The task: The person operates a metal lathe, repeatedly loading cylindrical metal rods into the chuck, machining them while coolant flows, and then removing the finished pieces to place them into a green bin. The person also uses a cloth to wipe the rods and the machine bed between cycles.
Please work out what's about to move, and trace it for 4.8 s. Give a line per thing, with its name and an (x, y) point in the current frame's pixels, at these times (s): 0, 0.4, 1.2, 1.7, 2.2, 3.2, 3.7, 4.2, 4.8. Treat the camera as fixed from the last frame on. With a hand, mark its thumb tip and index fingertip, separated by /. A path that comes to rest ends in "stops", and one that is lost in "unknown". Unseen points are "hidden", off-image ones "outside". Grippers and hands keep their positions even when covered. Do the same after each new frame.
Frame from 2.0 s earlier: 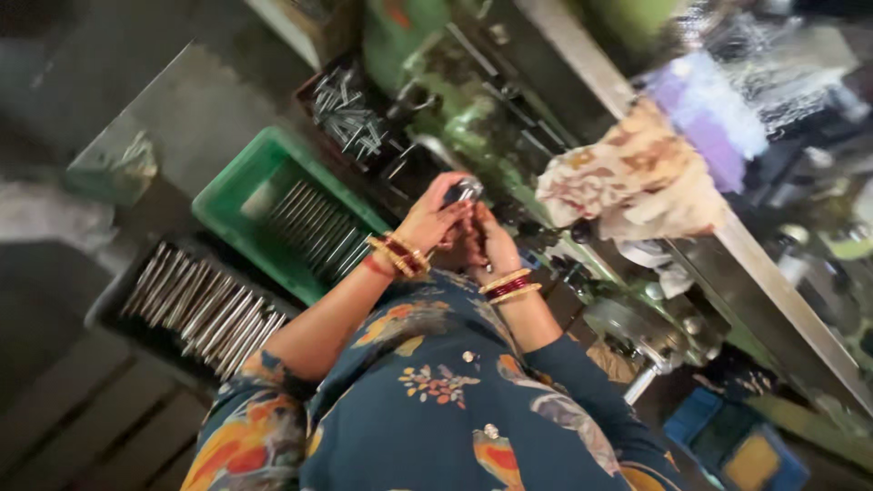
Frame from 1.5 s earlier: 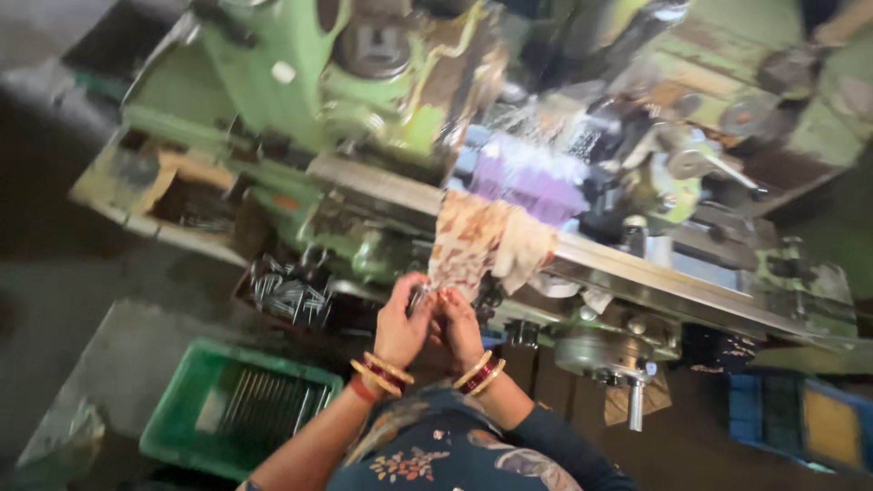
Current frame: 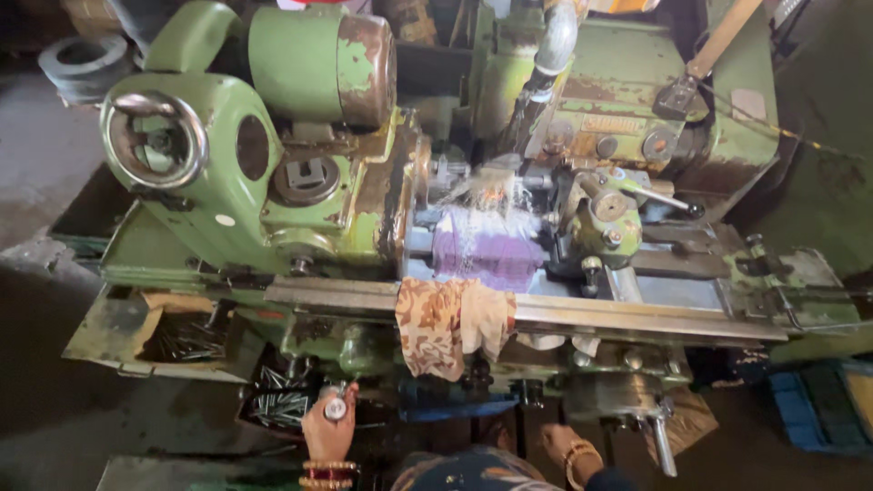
tailstock lever with black knob: (662, 198) (662, 198) (662, 198) (662, 198) (640, 186) stops
small steel clamp ring with tail: (334, 406) (339, 421) (386, 406) (490, 164) (486, 188) stops
steel rod: (340, 394) (344, 409) (395, 394) (495, 204) hidden hidden hidden hidden hidden
left hand: (352, 390)/(344, 402) (357, 402)/(346, 419) (413, 390)/(394, 408) (495, 158)/(498, 171) (500, 184)/(500, 187) (488, 184)/(490, 187) stops
right hand: (533, 435)/(534, 437) (506, 444)/(509, 440) (466, 422)/(463, 421) (700, 183)/(703, 169) (672, 216)/(669, 202) (671, 207)/(664, 203) stops

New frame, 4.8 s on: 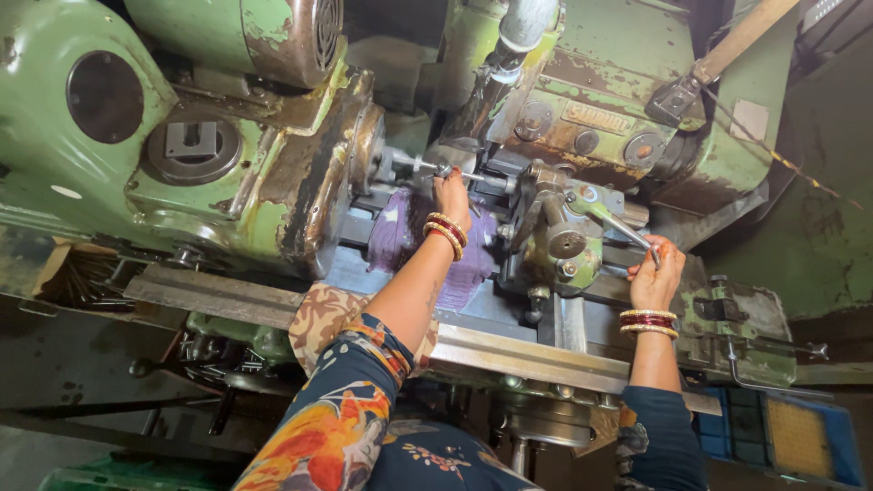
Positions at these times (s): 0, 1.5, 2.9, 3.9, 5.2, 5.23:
tailstock lever with black knob: (622, 226) (615, 227) (642, 224) stops
small steel clamp ring with tail: (445, 170) (427, 173) (418, 162) hidden hidden hidden
small steel clamp ring with tail: (417, 164) hidden hidden (234, 409) (338, 390) (344, 391)
steel rod: (457, 172) (449, 191) hidden (239, 407) outside outside
steel rod: hidden (427, 185) (451, 169) hidden hidden hidden
left hand: (454, 168)/(459, 172) (439, 164)/(441, 174) (470, 201)/(457, 196) (255, 401)/(242, 392) outside/(277, 490) outside/(275, 487)
right hand: (654, 247)/(646, 242) (642, 255)/(644, 248) (836, 397)/(848, 387) (356, 403)/(354, 407) (388, 371)/(392, 368) (395, 370)/(397, 369)

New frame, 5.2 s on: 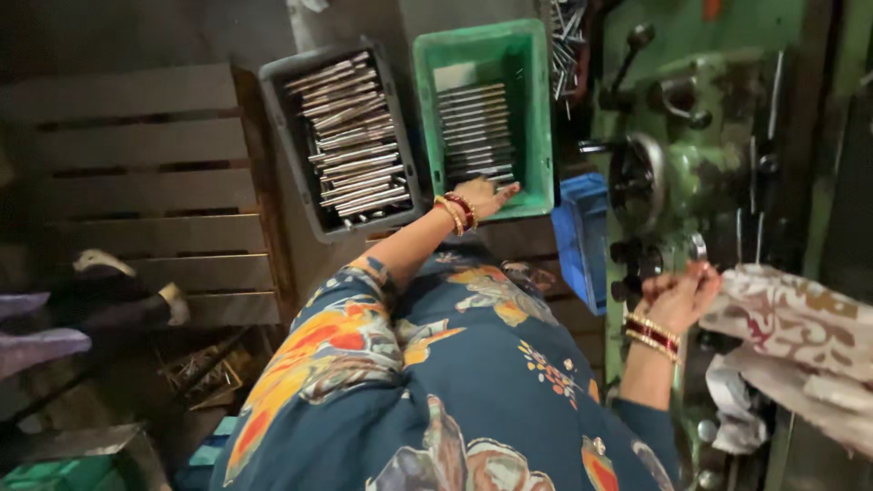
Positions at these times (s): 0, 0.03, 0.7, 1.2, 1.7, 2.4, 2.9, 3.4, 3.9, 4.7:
small steel clamp ring with tail: (697, 247) (697, 253) (700, 263) (691, 176) (759, 250) (700, 338) (675, 176) (659, 144) (599, 114) (719, 266)
steel rod: hidden hidden (360, 85) (670, 184) (779, 252) (791, 324) (694, 178) (683, 144) (620, 113) (737, 274)
left hand: (499, 192)/(496, 184) (500, 189)/(498, 181) (354, 80)/(360, 76) (658, 201)/(707, 169) (767, 277)/(807, 278) (758, 386)/(762, 372) (708, 196)/(678, 183) (699, 160)/(681, 151) (640, 129)/(628, 121) (751, 294)/(720, 275)
right hand: (698, 266)/(702, 267) (700, 271)/(700, 272) (705, 285)/(694, 287) (674, 202)/(645, 205) (749, 252)/(722, 252) (717, 323)/(670, 318) (651, 323)/(644, 317) (602, 339)/(600, 340) (583, 327)/(582, 328) (692, 352)/(703, 340)

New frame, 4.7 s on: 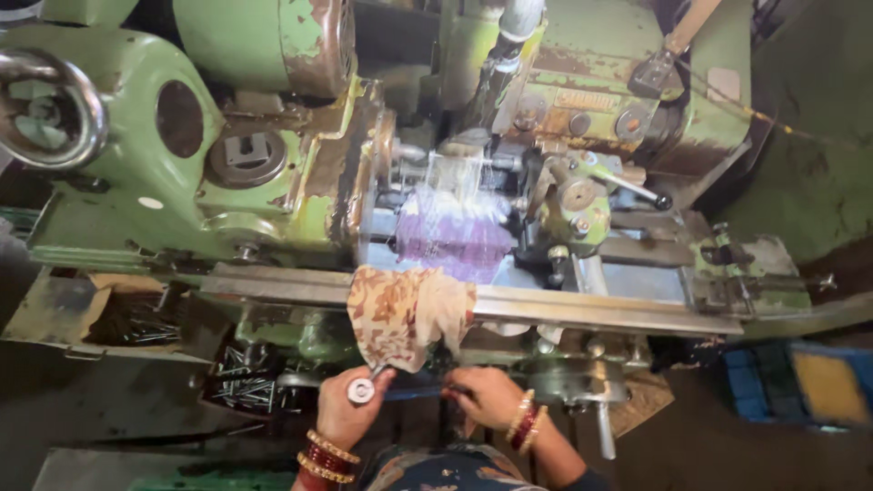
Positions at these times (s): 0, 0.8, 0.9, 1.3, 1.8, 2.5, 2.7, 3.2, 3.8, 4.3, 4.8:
tailstock lever with black knob: (630, 185) (612, 187) (616, 184) (619, 185) (620, 183) (619, 181) (619, 182) (618, 181) (618, 182) (618, 179) (611, 190)
small steel clamp ring with tail: (360, 390) (460, 171) (461, 167) (461, 157) (461, 155) (455, 154) (455, 154) (455, 156) (454, 158) (456, 157) (438, 168)
steel rod: (371, 378) hidden hidden hidden hidden (474, 183) (475, 184) (474, 184) (475, 185) (476, 184) (464, 182)
left hand: (387, 372)/(373, 386) (468, 169)/(471, 171) (468, 169)/(469, 172) (469, 159)/(469, 160) (467, 157)/(467, 158) (461, 154)/(465, 158) (461, 155)/(465, 160) (462, 156)/(466, 163) (461, 160)/(464, 161) (465, 158)/(467, 160) (444, 153)/(448, 159)
right hand: (461, 394)/(452, 384) (649, 203)/(651, 189) (647, 205)/(645, 190) (651, 202)/(645, 189) (652, 203)/(646, 190) (650, 206)/(643, 188) (651, 206)/(643, 189) (650, 203)/(642, 190) (650, 208)/(642, 193) (651, 207)/(644, 194) (636, 221)/(641, 213)

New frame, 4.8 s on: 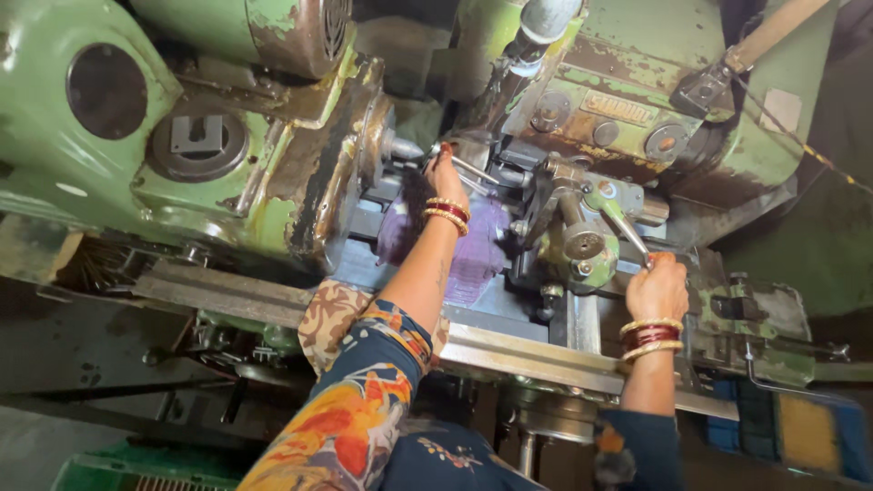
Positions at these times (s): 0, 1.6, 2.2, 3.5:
tailstock lever with black knob: (628, 229) (655, 241) stops
small steel clamp ring with tail: (436, 150) hidden (207, 397) (281, 426)
steel rod: (468, 166) hidden (205, 393) (286, 441)
left hand: (443, 143)/(449, 149) (493, 211)/(482, 187) (239, 383)/(216, 378) (293, 434)/(305, 435)
right hand: (650, 265)/(657, 256) (670, 411)/(668, 410) (383, 392)/(381, 398) (328, 409)/(328, 407)

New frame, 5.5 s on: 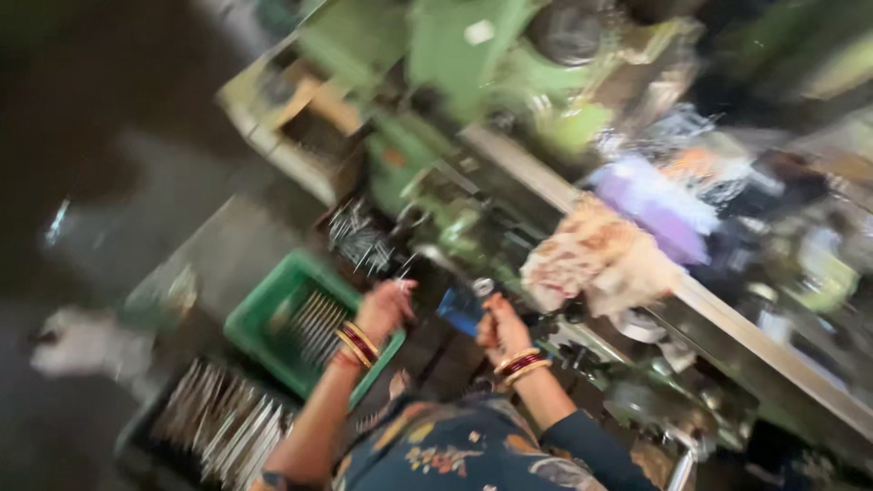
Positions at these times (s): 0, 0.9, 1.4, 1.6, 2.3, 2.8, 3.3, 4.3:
tailstock lever with black knob: outside outside outside outside outside outside outside (851, 243)
small steel clamp ring with tail: (483, 288) (500, 292) (504, 316) (493, 333) (452, 326) (415, 312) (522, 320) (652, 159)
steel rod: (404, 293) (491, 298) (495, 313) (465, 314) (465, 319) (427, 306) (537, 315) (639, 161)
left hand: (393, 302)/(404, 290) (500, 302)/(501, 288) (513, 327)/(512, 307) (512, 333)/(494, 325) (475, 319)/(447, 321) (439, 305)/(413, 318) (554, 319)/(523, 318) (668, 163)/(667, 168)
right hand: (500, 295)/(490, 308) (516, 304)/(507, 312) (507, 316)/(502, 334) (502, 332)/(502, 360) (527, 331)/(518, 340) (506, 342)/(502, 350) (583, 346)/(581, 337) (868, 290)/outside

